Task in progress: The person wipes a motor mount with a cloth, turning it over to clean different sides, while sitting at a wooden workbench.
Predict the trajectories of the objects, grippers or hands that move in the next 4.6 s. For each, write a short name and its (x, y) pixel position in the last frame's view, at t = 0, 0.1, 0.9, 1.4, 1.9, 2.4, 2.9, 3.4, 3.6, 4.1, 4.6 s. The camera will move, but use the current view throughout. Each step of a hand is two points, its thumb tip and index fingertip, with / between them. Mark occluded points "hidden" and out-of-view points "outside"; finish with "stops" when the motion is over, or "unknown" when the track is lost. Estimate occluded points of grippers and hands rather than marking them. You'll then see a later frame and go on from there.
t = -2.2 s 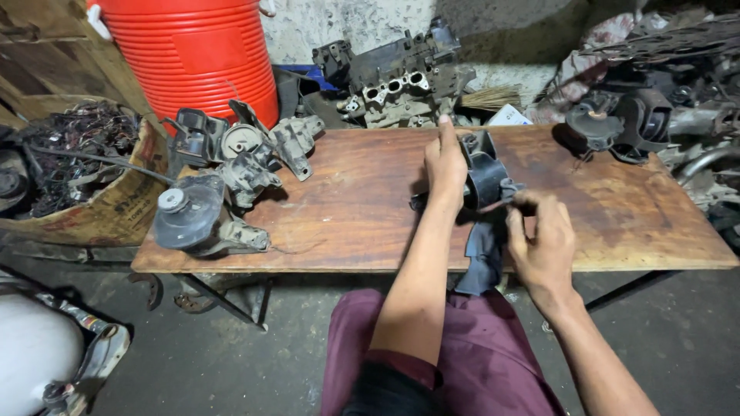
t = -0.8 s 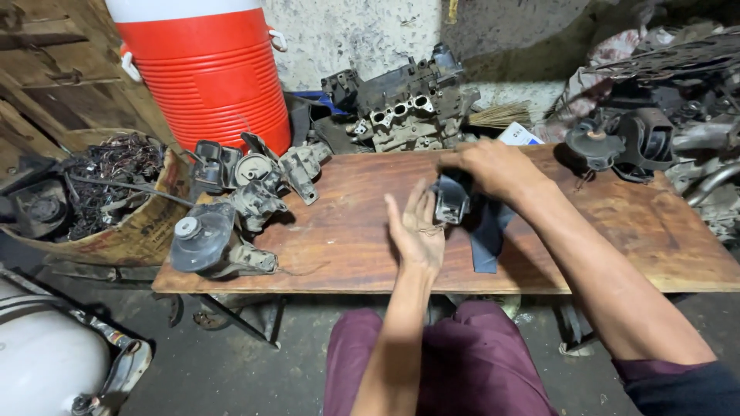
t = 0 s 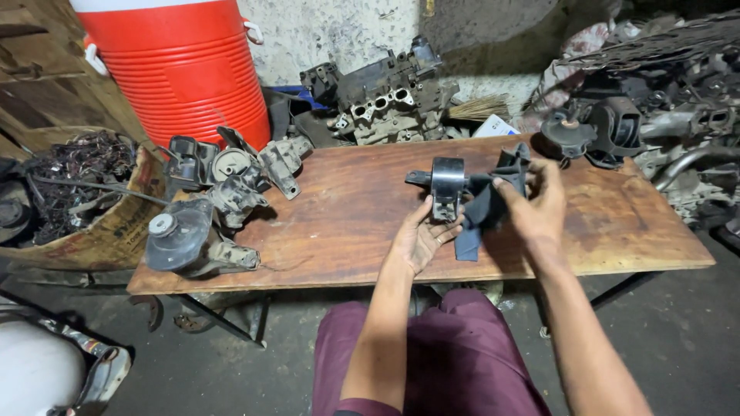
dark blue-gray cloth: (488, 205) (485, 204) (463, 266) (460, 266) (464, 263) (480, 233) (492, 229) (464, 256) (461, 255) (462, 254) (463, 245)
left hand: (434, 195)/(447, 205) (436, 196)/(446, 205) (439, 198)/(439, 203) (446, 194)/(444, 199) (446, 199)/(441, 205) (446, 196)/(445, 202) (447, 197)/(448, 203) stops
right hand: (500, 183)/(528, 167) (492, 188)/(509, 168) (458, 234)/(448, 215) (451, 228)/(455, 213) (451, 230)/(447, 210) (494, 206)/(490, 191) (506, 195)/(511, 184) (461, 226)/(468, 213) (466, 223)/(468, 219) (471, 220)/(471, 215) (480, 232)/(472, 222)

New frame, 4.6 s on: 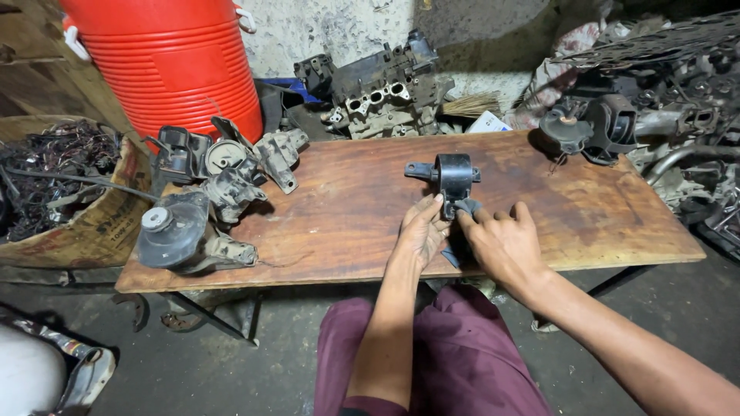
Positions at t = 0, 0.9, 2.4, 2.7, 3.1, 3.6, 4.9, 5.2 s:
dark blue-gray cloth: (457, 243) (458, 239) (455, 266) (458, 265) (445, 256) (447, 243) (451, 251) (450, 257)
right hand: (474, 230)/(466, 220) (465, 247)/(459, 223) (445, 233)/(437, 206) (450, 226)/(442, 205) (444, 214)/(444, 203) (450, 197)/(455, 192) (450, 210)/(444, 188) (443, 215)/(444, 199)

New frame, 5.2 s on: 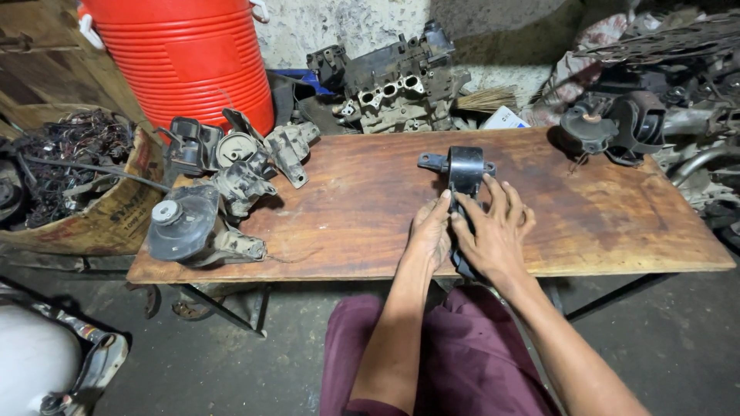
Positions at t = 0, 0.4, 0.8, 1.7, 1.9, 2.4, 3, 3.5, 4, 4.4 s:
glossy black motor mount: (465, 171) (465, 171) (463, 172) (462, 172) (463, 175) (469, 183) (470, 185) (473, 180) stops
dark blue-gray cloth: (462, 259) (473, 258) (468, 257) (472, 263) (475, 264) (474, 279) (475, 280) (473, 274) stops
left hand: (451, 190)/(451, 200) (450, 192)/(450, 201) (450, 194)/(447, 204) (454, 192)/(447, 204) (454, 192)/(452, 203) (457, 202)/(456, 213) (456, 203)/(458, 213) (459, 200)/(459, 210) stops
right hand: (456, 216)/(458, 198) (451, 213)/(473, 201) (447, 216)/(458, 198) (446, 214)/(470, 202) (455, 208)/(467, 202) (458, 224)/(462, 213) (457, 222)/(466, 214) stops

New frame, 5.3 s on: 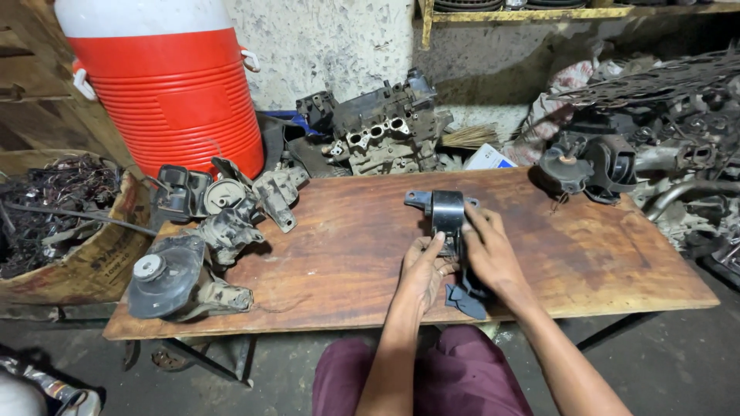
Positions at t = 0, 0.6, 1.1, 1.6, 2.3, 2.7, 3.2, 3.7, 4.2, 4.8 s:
dark blue-gray cloth: (469, 290) (474, 271) (469, 272) (464, 275) (465, 267) (466, 277) (465, 276) (468, 270) (472, 275) (470, 264)
right hand: (471, 228)/(467, 201) (465, 213)/(463, 195) (469, 204)/(463, 194) (468, 203)/(462, 196) (463, 223)/(472, 198) (462, 219)/(459, 196) (467, 233)/(467, 208) (476, 226)/(474, 209) (461, 226)/(460, 199) (475, 216)/(469, 199)

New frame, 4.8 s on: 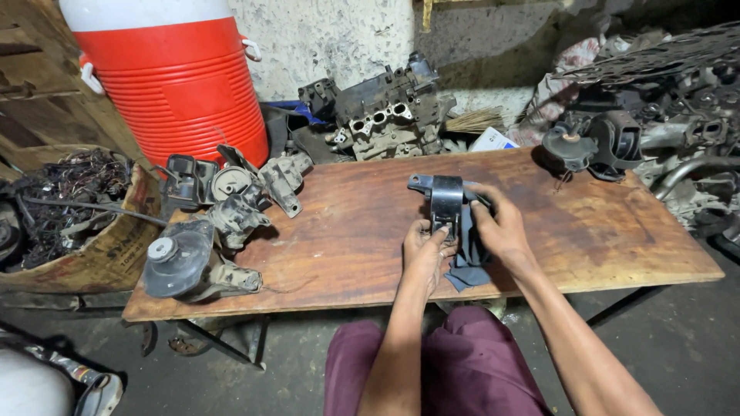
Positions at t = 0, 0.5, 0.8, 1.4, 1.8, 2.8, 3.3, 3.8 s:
glossy black motor mount: (445, 202) (447, 201) (447, 200) (448, 201) (448, 200) (447, 194) (449, 191) (463, 191)
dark blue-gray cloth: (468, 254) (471, 255) (469, 259) (464, 270) (470, 263) (467, 259) (460, 265) (460, 265)
left hand: (446, 227)/(433, 222) (449, 227)/(436, 222) (448, 228)/(436, 222) (449, 228)/(437, 223) (447, 227)/(435, 222) (459, 224)/(440, 216) (459, 232)/(446, 220) (473, 240)/(457, 222)
right hand: (474, 205)/(467, 188) (470, 197)/(478, 192) (463, 203)/(470, 197) (463, 217)/(466, 209) (466, 207)/(470, 200) (470, 211)/(475, 204) (443, 203)/(475, 194) (449, 201)/(484, 190)

